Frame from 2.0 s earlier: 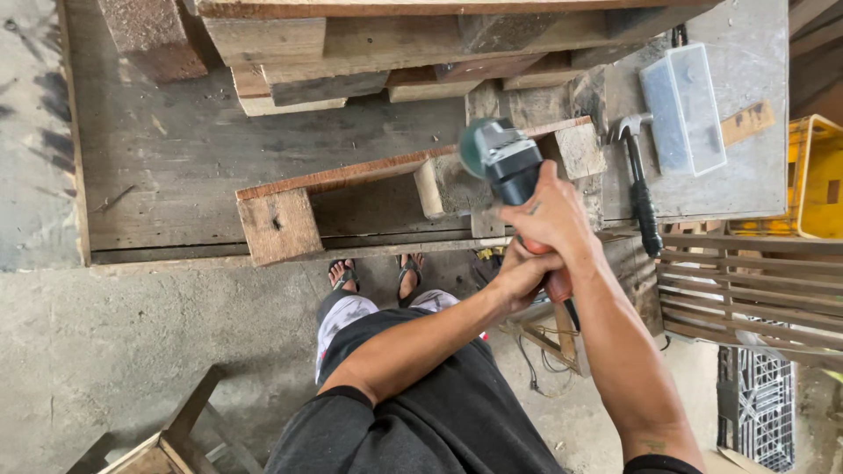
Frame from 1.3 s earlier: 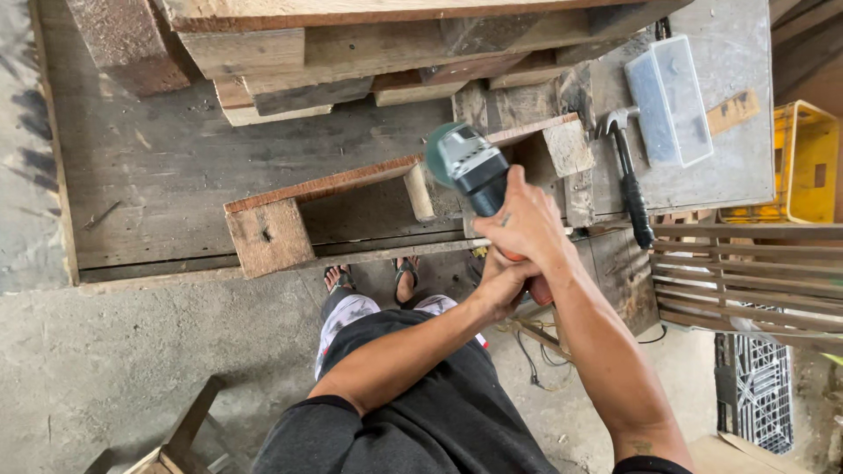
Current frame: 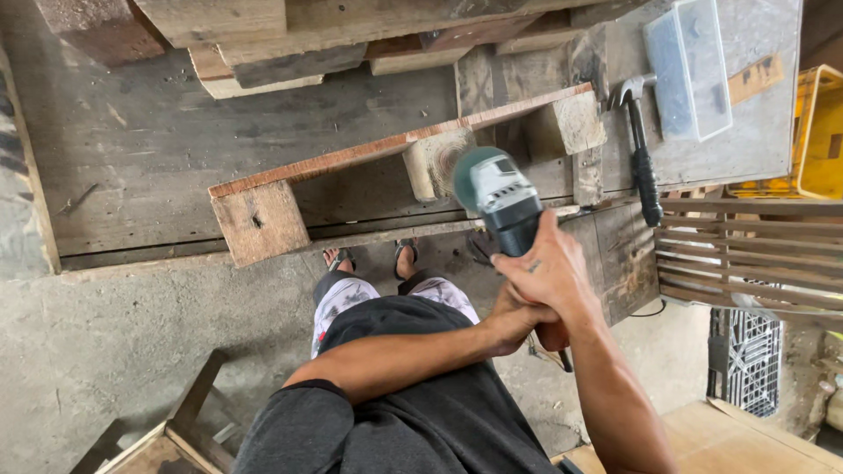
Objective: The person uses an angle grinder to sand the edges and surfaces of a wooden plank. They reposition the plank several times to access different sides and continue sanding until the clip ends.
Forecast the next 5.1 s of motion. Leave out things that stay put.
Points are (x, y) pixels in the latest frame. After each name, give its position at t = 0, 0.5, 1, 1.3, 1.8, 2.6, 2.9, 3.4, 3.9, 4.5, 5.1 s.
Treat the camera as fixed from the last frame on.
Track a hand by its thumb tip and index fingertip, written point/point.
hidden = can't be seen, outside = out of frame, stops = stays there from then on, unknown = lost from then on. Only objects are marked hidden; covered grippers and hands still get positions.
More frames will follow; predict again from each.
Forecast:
angle grinder: (516, 229) (514, 249) (513, 247) (517, 256) (497, 234) (518, 226) (526, 241) (537, 227) (531, 201) (520, 180) (520, 227)
left hand: (561, 316)/(560, 285) (544, 330)/(534, 289) (549, 330)/(548, 304) (551, 337)/(549, 307) (552, 315)/(550, 286) (565, 310)/(561, 286) (577, 320)/(573, 295) (588, 301)/(583, 280) (582, 273)/(577, 258) (572, 247)/(568, 230) (574, 297)/(569, 274)
right hand: (497, 258)/(541, 229) (491, 272)/(534, 237) (490, 271)/(535, 233) (494, 280)/(533, 235) (484, 264)/(523, 224) (502, 254)/(544, 220) (508, 269)/(547, 231) (521, 251)/(562, 216) (515, 224)/(557, 194) (505, 206)/(549, 171) (500, 252)/(543, 212)

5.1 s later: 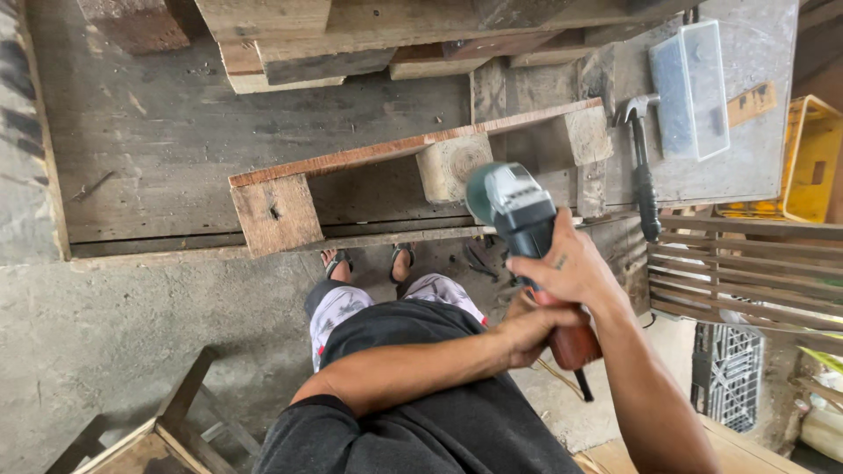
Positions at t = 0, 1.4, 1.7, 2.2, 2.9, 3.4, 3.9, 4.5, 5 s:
angle grinder: (529, 238) (525, 171) (507, 178) (515, 155) (515, 192) (516, 201) (500, 202) (497, 156) (479, 144)
left hand: (580, 310)/(576, 287) (561, 241)/(561, 222) (547, 247)/(547, 221) (551, 225)/(546, 205) (554, 264)/(551, 238) (557, 267)/(556, 237) (550, 260)/(545, 229) (548, 217)/(536, 191) (535, 204)/(529, 179)
right hand: (510, 262)/(553, 225) (510, 195)/(552, 160) (499, 205)/(535, 160) (502, 182)/(540, 143) (507, 220)/(540, 175) (508, 227)/(537, 183) (496, 227)/(520, 169) (488, 186)/(518, 134) (467, 174)/(499, 120)

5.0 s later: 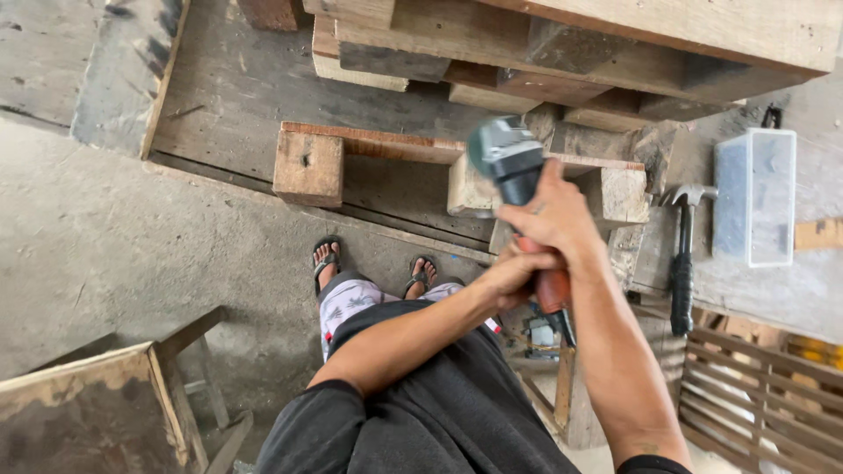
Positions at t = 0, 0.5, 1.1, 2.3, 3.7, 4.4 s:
angle grinder: (520, 188) (444, 185) (508, 219) (445, 183) (643, 302) (644, 284)
left hand: (560, 259)/(562, 236) (483, 263)/(489, 239) (532, 300)/(539, 283) (460, 264)/(472, 249) (643, 379)/(652, 371) (649, 360)/(656, 348)
right hand: (500, 211)/(546, 173) (422, 209)/(481, 153) (480, 231)/(540, 209) (419, 204)/(481, 176) (612, 308)/(660, 317) (622, 293)/(669, 295)

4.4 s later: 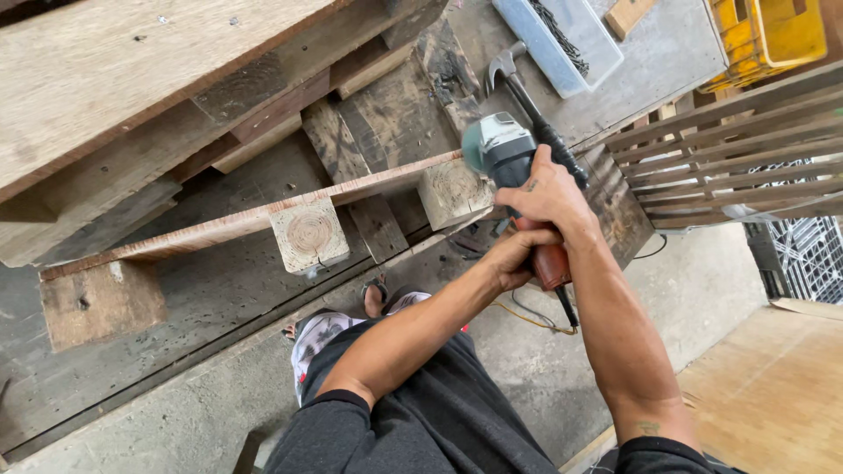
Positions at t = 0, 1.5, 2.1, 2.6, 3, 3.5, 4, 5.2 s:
angle grinder: (515, 172) (535, 255) (516, 199) (523, 221) (504, 252) (505, 235) (463, 253) (344, 297)
left hand: (561, 235)/(563, 215) (591, 327)/(586, 305) (573, 256)/(569, 240) (554, 292)/(543, 263) (540, 322)/(541, 299) (531, 313)/(515, 279) (178, 325)/(45, 333) (272, 386)/(261, 372)
right hand: (503, 196)/(542, 164) (523, 278)/(559, 245) (501, 222)/(540, 188) (501, 240)/(534, 200) (487, 272)/(523, 229) (481, 265)/(500, 225) (449, 279)/(453, 244) (340, 331)/(343, 283)

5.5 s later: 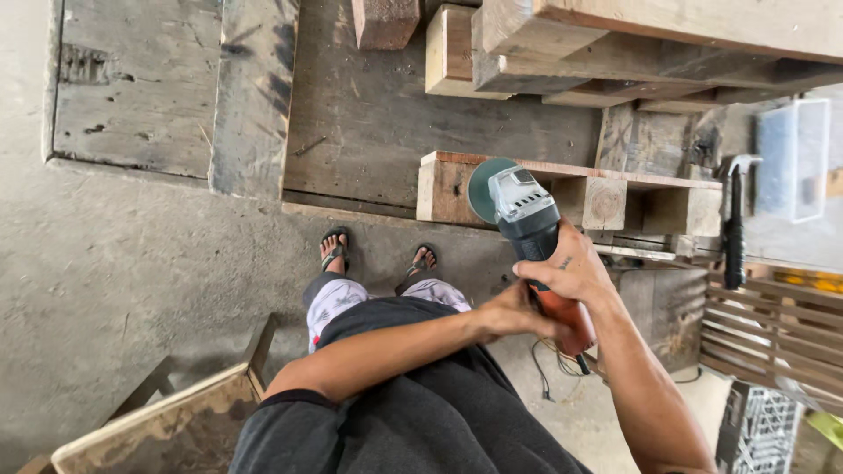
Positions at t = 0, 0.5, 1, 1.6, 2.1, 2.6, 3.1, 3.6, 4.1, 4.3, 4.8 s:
angle grinder: (532, 241) (528, 229) (514, 225) (527, 252) (636, 357) (685, 356) (686, 349) (694, 383) (688, 353) (681, 328) (670, 300)
wooden plank with three blocks: (573, 186) (573, 186) (573, 186) (573, 186) (581, 182) (531, 186) (753, 160) (507, 183) (474, 193) (476, 199) (482, 206)
left hand: (558, 333)/(557, 287) (558, 316)/(553, 281) (549, 307)/(554, 286) (520, 335)/(533, 302) (567, 149)/(520, 154) (475, 140)/(452, 138) (696, 162)/(714, 69) (511, 195)/(516, 189) (472, 217)/(486, 202) (483, 232)/(496, 212) (490, 224)/(496, 221)
right hand: (519, 267)/(542, 226) (509, 254)/(537, 216) (501, 249)/(527, 219) (505, 268)/(539, 247) (621, 352)/(635, 341) (672, 359)/(676, 343) (676, 353)/(679, 337) (685, 386)/(695, 374) (674, 357)/(683, 344) (662, 340)/(670, 323) (654, 316)/(686, 295)

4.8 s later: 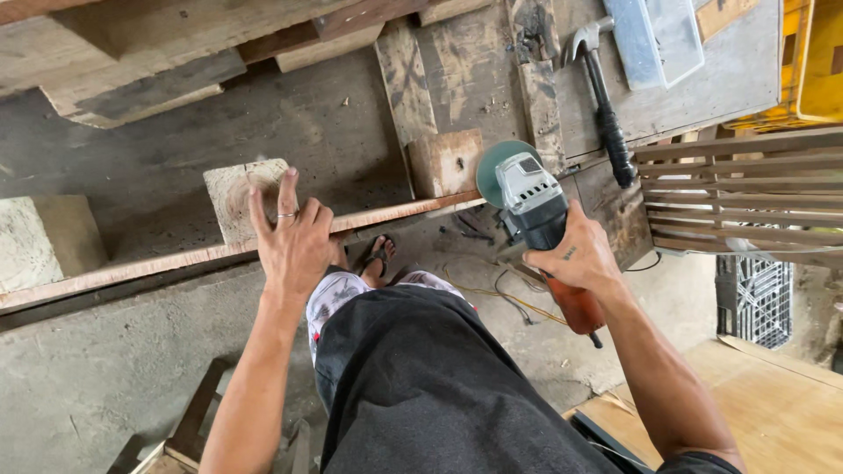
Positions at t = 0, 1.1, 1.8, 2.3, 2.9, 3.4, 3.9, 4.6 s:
angle grinder: (544, 230) (512, 259) (517, 262) (536, 235) (537, 256) (544, 229) (536, 201) (551, 240)
right hand: (529, 256)/(562, 217) (498, 283)/(528, 248) (507, 290)/(525, 247) (523, 264)/(542, 224) (529, 281)/(541, 233) (532, 255)/(542, 215) (526, 232)/(538, 193) (538, 268)/(557, 226)

